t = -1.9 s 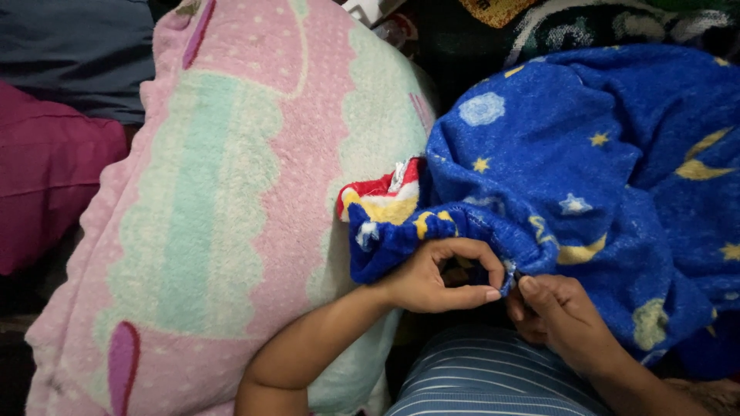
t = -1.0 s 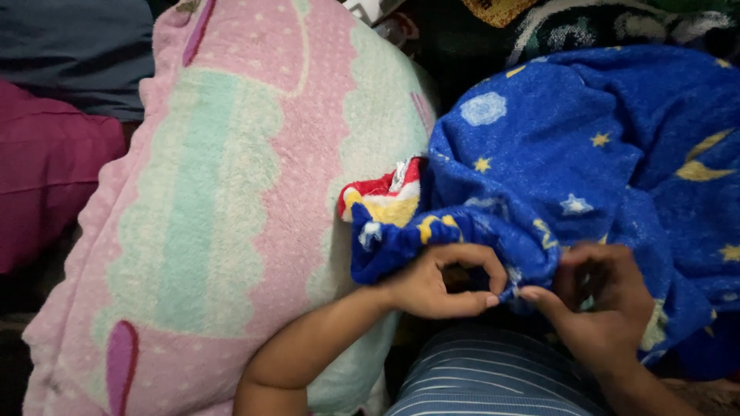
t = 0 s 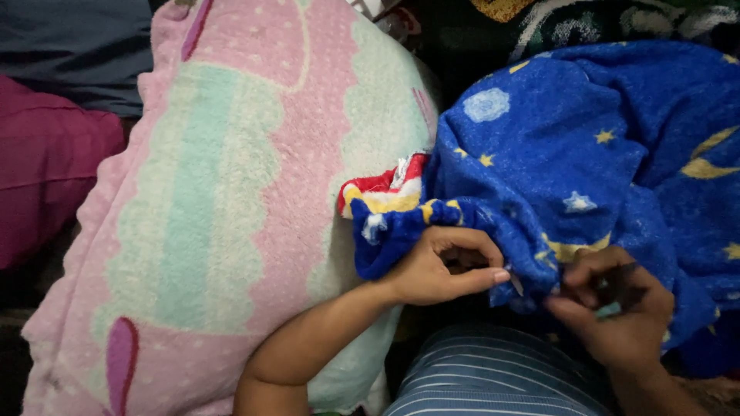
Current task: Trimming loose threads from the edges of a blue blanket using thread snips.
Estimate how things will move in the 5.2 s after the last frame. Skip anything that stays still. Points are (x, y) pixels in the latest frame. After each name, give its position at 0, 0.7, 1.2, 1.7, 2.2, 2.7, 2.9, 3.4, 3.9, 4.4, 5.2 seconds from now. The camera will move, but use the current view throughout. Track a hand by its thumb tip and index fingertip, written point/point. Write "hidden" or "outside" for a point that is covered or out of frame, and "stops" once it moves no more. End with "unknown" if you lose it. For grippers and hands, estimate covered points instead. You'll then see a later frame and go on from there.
light blue thread snips: (606, 309) (525, 301) (521, 286) stops
right hand: (549, 286)/(572, 277) (540, 296)/(503, 311) (527, 292)/(503, 308) (520, 288)/(513, 318) (535, 295)/(516, 318) (526, 289)/(513, 315) (524, 287)/(515, 315) (528, 281)/(514, 307) (525, 287)/(512, 314) (523, 283)/(514, 312) (529, 287)/(515, 314)

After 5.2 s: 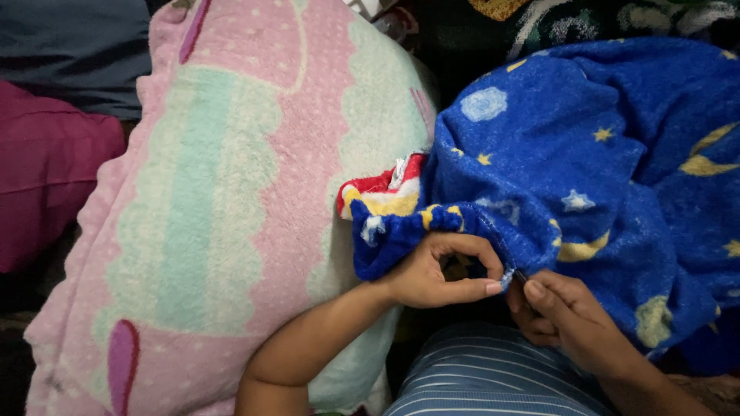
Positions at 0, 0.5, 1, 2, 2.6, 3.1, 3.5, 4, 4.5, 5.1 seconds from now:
light blue thread snips: (521, 281) (521, 282) (522, 282) (522, 287) (522, 283) (523, 284) (523, 284) (520, 281) (519, 278) (563, 303)
left hand: (501, 287)/(496, 286) (501, 288)/(496, 288) (497, 291)/(493, 289) (495, 294)/(492, 293) (499, 294)/(495, 294) (493, 290)/(490, 290) (493, 293)/(489, 293) (496, 291)/(486, 293) (493, 291)/(487, 293) (489, 277)/(485, 253)
right hand: (528, 285)/(515, 312) (527, 284)/(517, 312) (528, 286)/(511, 314) (530, 292)/(514, 323) (529, 287)/(514, 318) (529, 279)/(517, 310) (528, 286)/(513, 318) (524, 283)/(515, 316) (522, 281)/(515, 314) (518, 286)/(533, 278)

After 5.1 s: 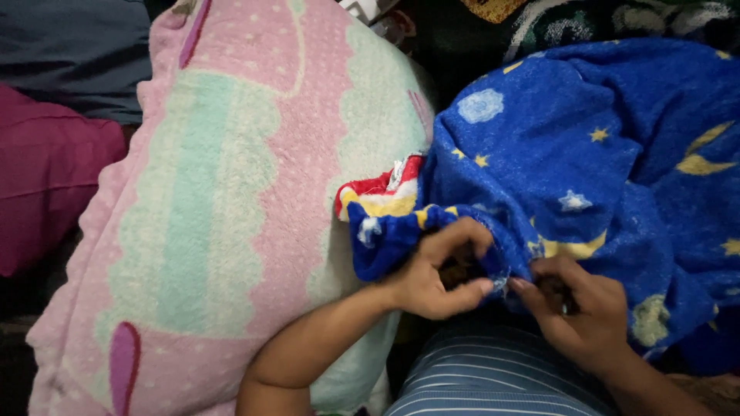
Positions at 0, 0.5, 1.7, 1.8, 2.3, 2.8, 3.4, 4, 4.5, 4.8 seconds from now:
blue star-and-moon blanket: (582, 187) (583, 187) (576, 197) (573, 197) (600, 197) (609, 204) stops
light blue thread snips: (562, 303) (566, 298) (569, 212) stops
left hand: (487, 278)/(483, 254) (500, 276)/(494, 270) (511, 267)/(498, 268) (513, 267)/(499, 268) (521, 272)/(505, 272) (525, 275)/(508, 274) stops
right hand: (517, 286)/(532, 278) (517, 280)/(539, 280) outside outside outside outside outside outside outside outside

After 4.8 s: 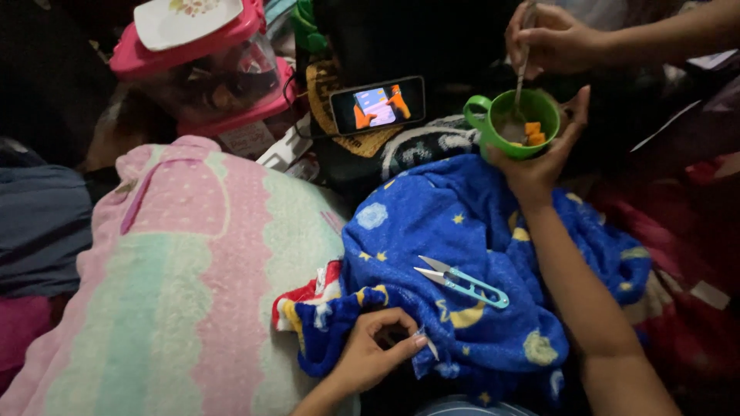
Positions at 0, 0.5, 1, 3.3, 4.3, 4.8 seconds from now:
blue star-and-moon blanket: (465, 270) (463, 272) (463, 272) (430, 271) stops
green plastic mug: (520, 125) (526, 128) (519, 199) (355, 389) (339, 378) (324, 367)
metal spoon: hidden hidden hidden (454, 350) (417, 404) (450, 377)
left hand: (427, 339)/(415, 341) (427, 340)/(415, 344) (422, 329)/(403, 328) outside outside (281, 412)/outside
right hand: (488, 144)/(586, 95) (492, 144)/(593, 97) (479, 231)/(600, 164) (442, 362)/(426, 365) outside outside/(487, 394)

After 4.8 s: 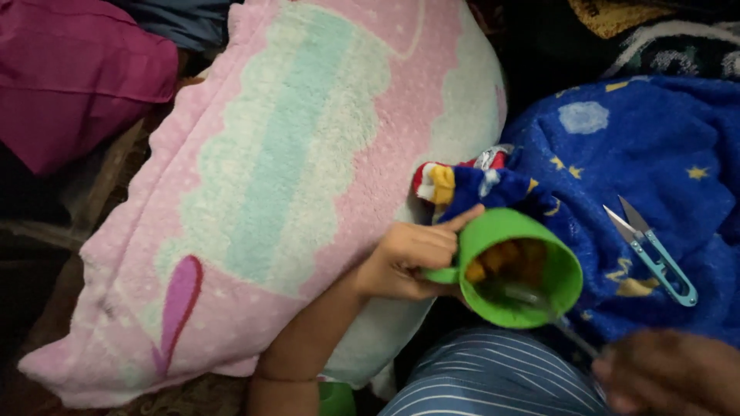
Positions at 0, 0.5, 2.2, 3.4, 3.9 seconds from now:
blue star-and-moon blanket: (627, 217) (627, 217) (627, 217) (622, 214) (652, 230)
green plastic mug: (518, 268) (525, 266) (549, 345) hidden hidden
metal spoon: (561, 324) (574, 309) hidden hidden hidden
left hand: (470, 294)/(425, 280) (474, 290)/(430, 279) (485, 358)/(431, 321) (453, 235)/(461, 205) (492, 255)/(491, 230)
right hand: (627, 398)/(601, 360) (644, 398)/(623, 353) unknown

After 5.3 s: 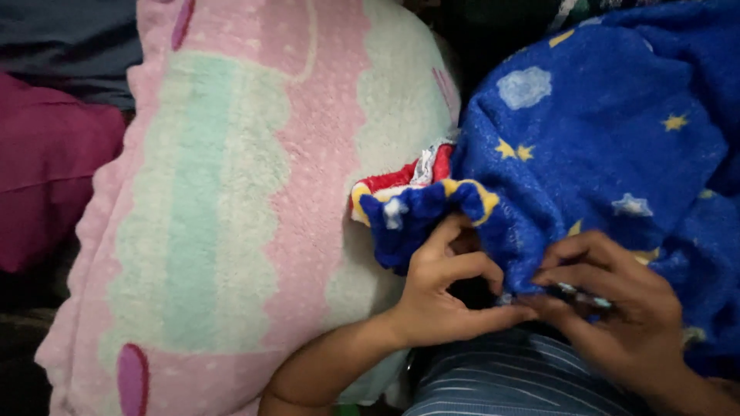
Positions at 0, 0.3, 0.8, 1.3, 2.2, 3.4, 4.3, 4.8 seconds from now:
light blue thread snips: (582, 296) (654, 301) (565, 326) (556, 338) (554, 345) (538, 344) (602, 315) (627, 367)
left hand: (531, 310)/(496, 296) (521, 297)/(506, 295) (501, 284)/(489, 284) (500, 283)/(492, 282) (511, 282)/(499, 278) (506, 281)/(504, 274) (536, 309)/(520, 306) (529, 308)/(521, 304)
right hand: (529, 299)/(533, 285) (595, 287)/(582, 271) (590, 317)/(512, 283) (567, 319)/(524, 340) (569, 329)/(519, 345) (540, 322)/(516, 343) (559, 302)/(561, 306) (646, 342)/(586, 370)

